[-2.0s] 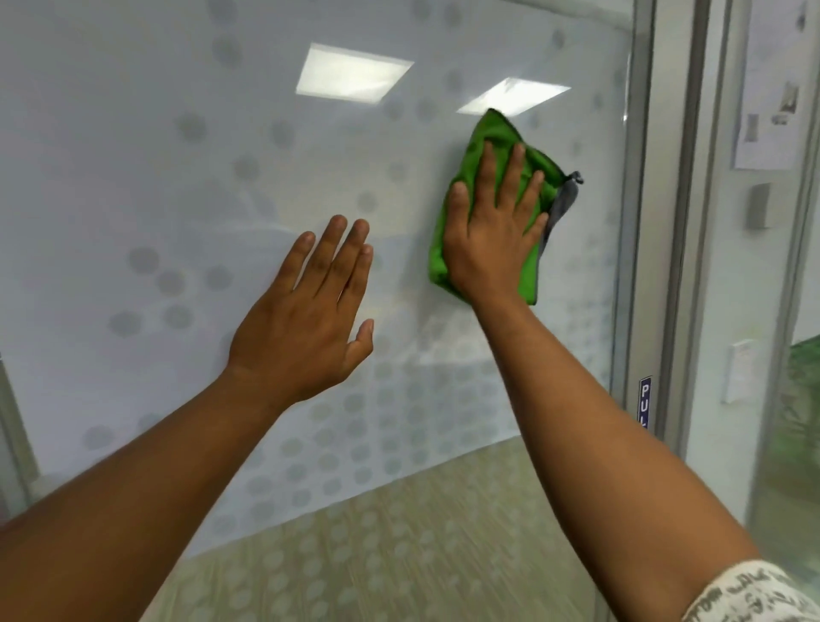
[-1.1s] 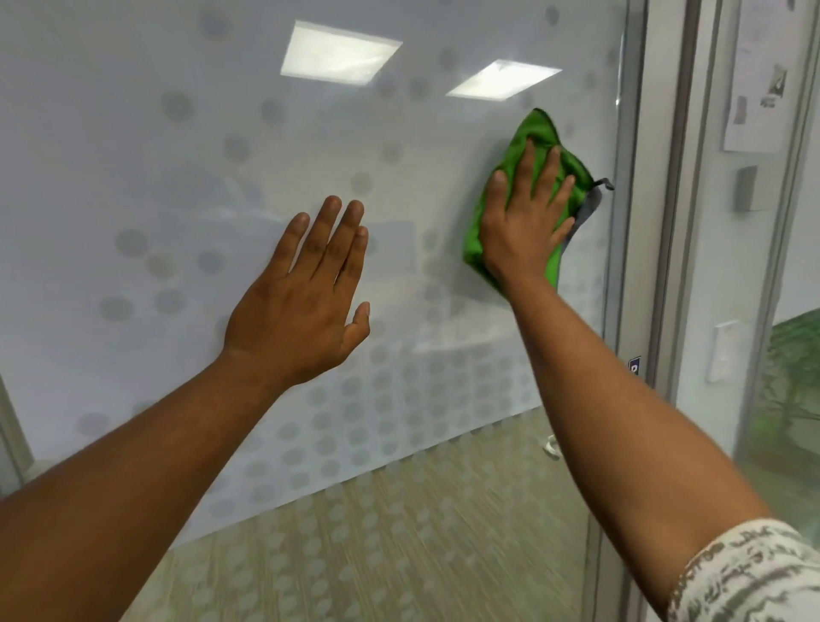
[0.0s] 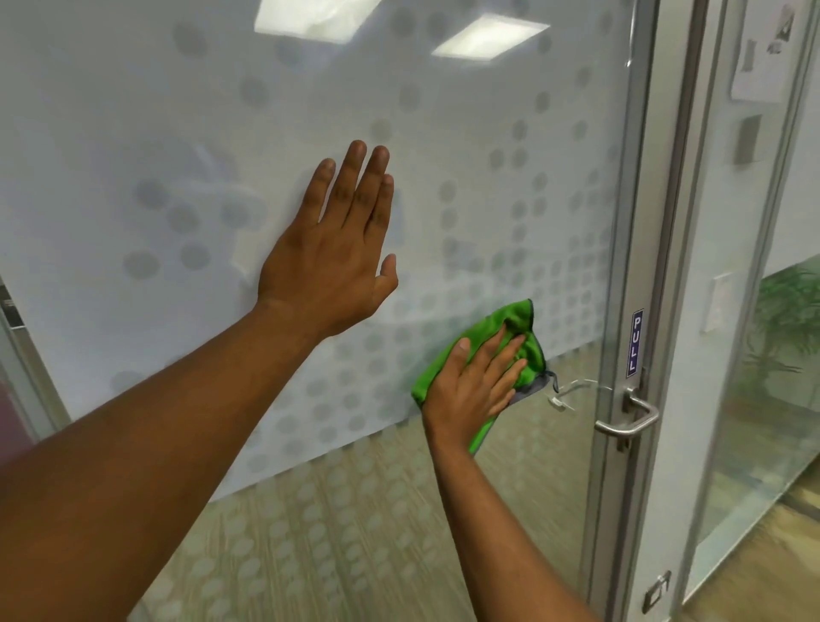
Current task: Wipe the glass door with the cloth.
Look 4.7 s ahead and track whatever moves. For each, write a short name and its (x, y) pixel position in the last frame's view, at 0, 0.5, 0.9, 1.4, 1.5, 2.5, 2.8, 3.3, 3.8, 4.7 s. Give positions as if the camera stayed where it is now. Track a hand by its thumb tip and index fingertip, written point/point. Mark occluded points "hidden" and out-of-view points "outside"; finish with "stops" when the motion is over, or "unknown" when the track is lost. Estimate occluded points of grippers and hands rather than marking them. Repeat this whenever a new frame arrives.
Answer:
green cloth with grey trim: (483, 369) (471, 433) (472, 432) (422, 458) (429, 445) (488, 334) (498, 358) (412, 160) (448, 213) (539, 155)
left hand: (401, 248)/(389, 160) (397, 248)/(386, 160) (430, 352)/(433, 271) (409, 400)/(415, 327) (408, 399)/(414, 325) (408, 396)/(414, 321) (420, 387)/(420, 302) (352, 247)/(305, 124) (336, 241)/(305, 132) (334, 244)/(303, 135)
right hand: (466, 343)/(504, 330) (460, 405)/(493, 401) (461, 406)/(494, 403) (387, 441)/(434, 411) (400, 426)/(445, 397) (462, 313)/(494, 284) (483, 334)/(517, 318) (354, 158)/(376, 105) (398, 207)/(421, 157) (515, 141)/(544, 111)

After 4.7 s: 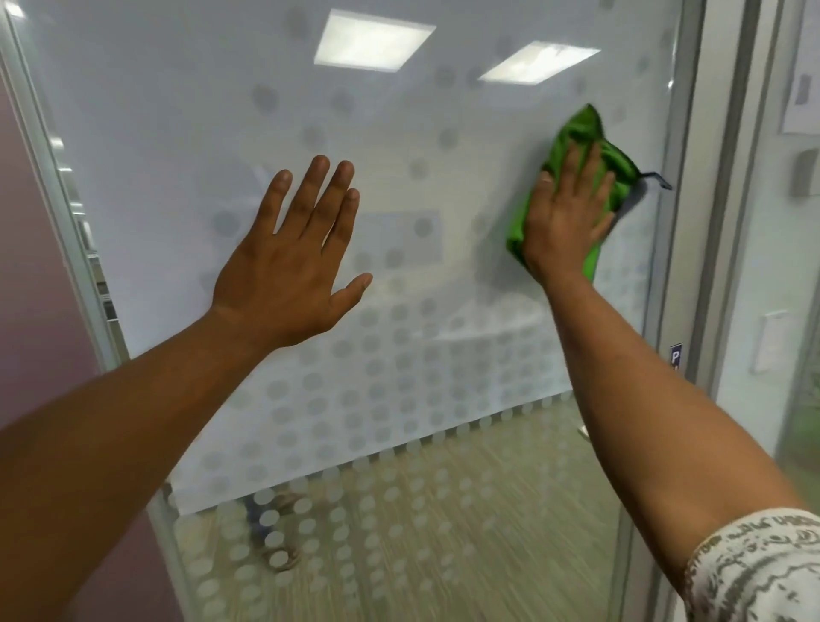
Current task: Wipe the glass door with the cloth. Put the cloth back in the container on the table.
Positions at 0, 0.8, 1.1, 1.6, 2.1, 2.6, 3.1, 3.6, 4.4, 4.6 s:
green cloth with grey trim: (573, 190) (498, 393) (455, 448) (546, 494) (796, 507) outside outside outside hidden hidden
left hand: (374, 271)/(354, 176) (373, 269)/(352, 176) (410, 321)/(391, 235) (507, 477)/(466, 425) (732, 512)/(755, 526) outside outside outside unknown
right hand: (549, 177)/(579, 149) (484, 389)/(501, 358) (486, 416)/(483, 389) (584, 463)/(568, 432) outside outside outside outside unknown

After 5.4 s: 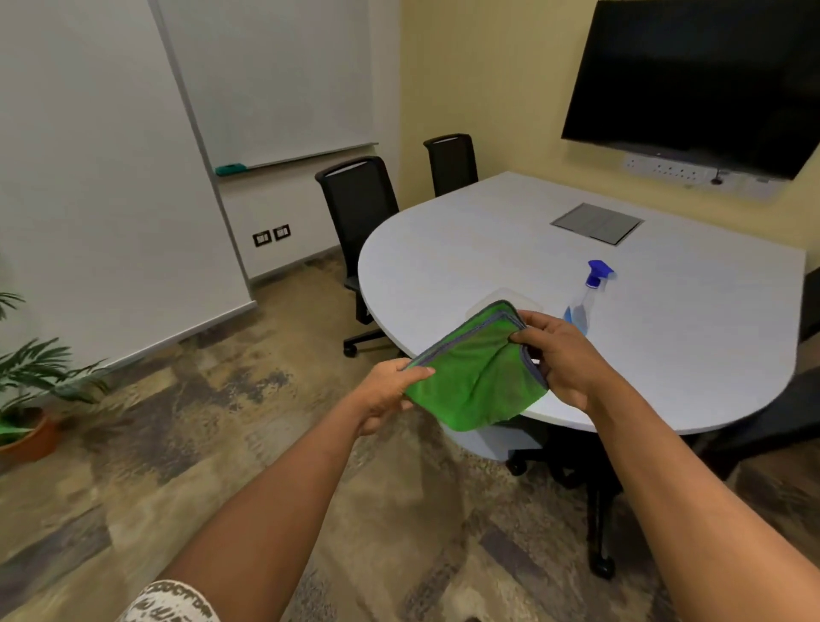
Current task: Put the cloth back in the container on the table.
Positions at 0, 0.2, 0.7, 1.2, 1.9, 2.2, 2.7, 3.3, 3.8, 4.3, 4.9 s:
green cloth with grey trim: (477, 369) (471, 351) (477, 330) (478, 310) (500, 289) (498, 292) (508, 294) (511, 322) (498, 341) (496, 349) (495, 347)
left hand: (434, 373)/(436, 371) (435, 325)/(433, 322) (458, 279)/(455, 287) (463, 260)/(461, 268) (518, 238)/(516, 259) (507, 266)/(512, 264) (508, 270)/(514, 273) (492, 285)/(490, 289) (492, 300)/(488, 303) (495, 318)/(505, 322) (488, 332)/(481, 332)
right hand: (510, 338)/(497, 324) (516, 327)/(506, 322) (518, 313)/(513, 311) (501, 288)/(500, 301) (514, 248)/(506, 254) (517, 263)/(512, 258) (516, 259)/(517, 258) (529, 303)/(530, 309) (519, 317)/(521, 321) (506, 321)/(510, 324) (503, 341)/(507, 340)

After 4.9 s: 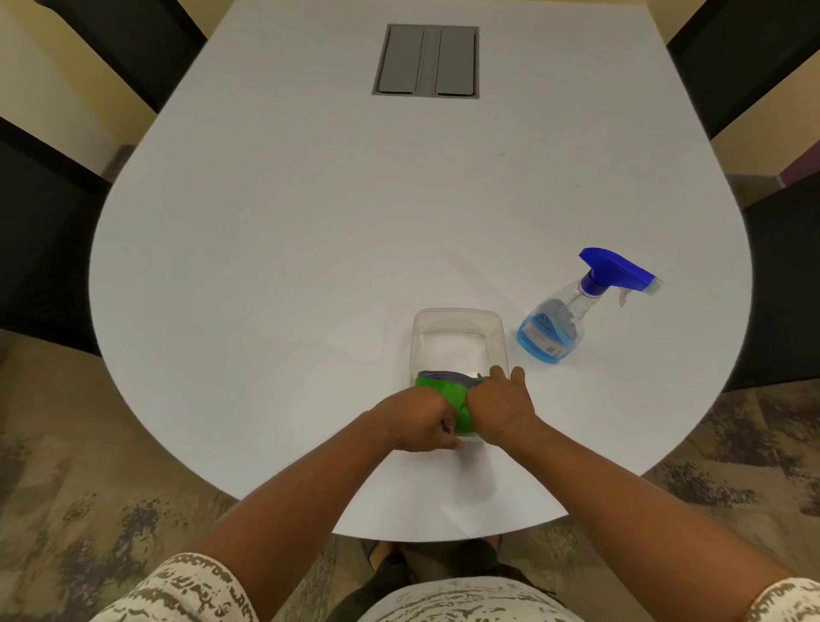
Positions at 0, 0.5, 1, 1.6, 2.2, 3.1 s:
spray bottle with blue trigger: (568, 312) (568, 312) (568, 312) (572, 307) (493, 285) (465, 310)
left hand: (458, 439)/(441, 435) (467, 420)/(447, 415) (543, 327)/(541, 300) (568, 304)/(558, 284) (482, 287)/(474, 261) (463, 313)/(451, 293)
right hand: (477, 420)/(477, 407) (472, 404)/(473, 395) (574, 321)/(597, 326) (570, 306)/(578, 294) (489, 281)/(502, 257) (466, 308)/(474, 293)

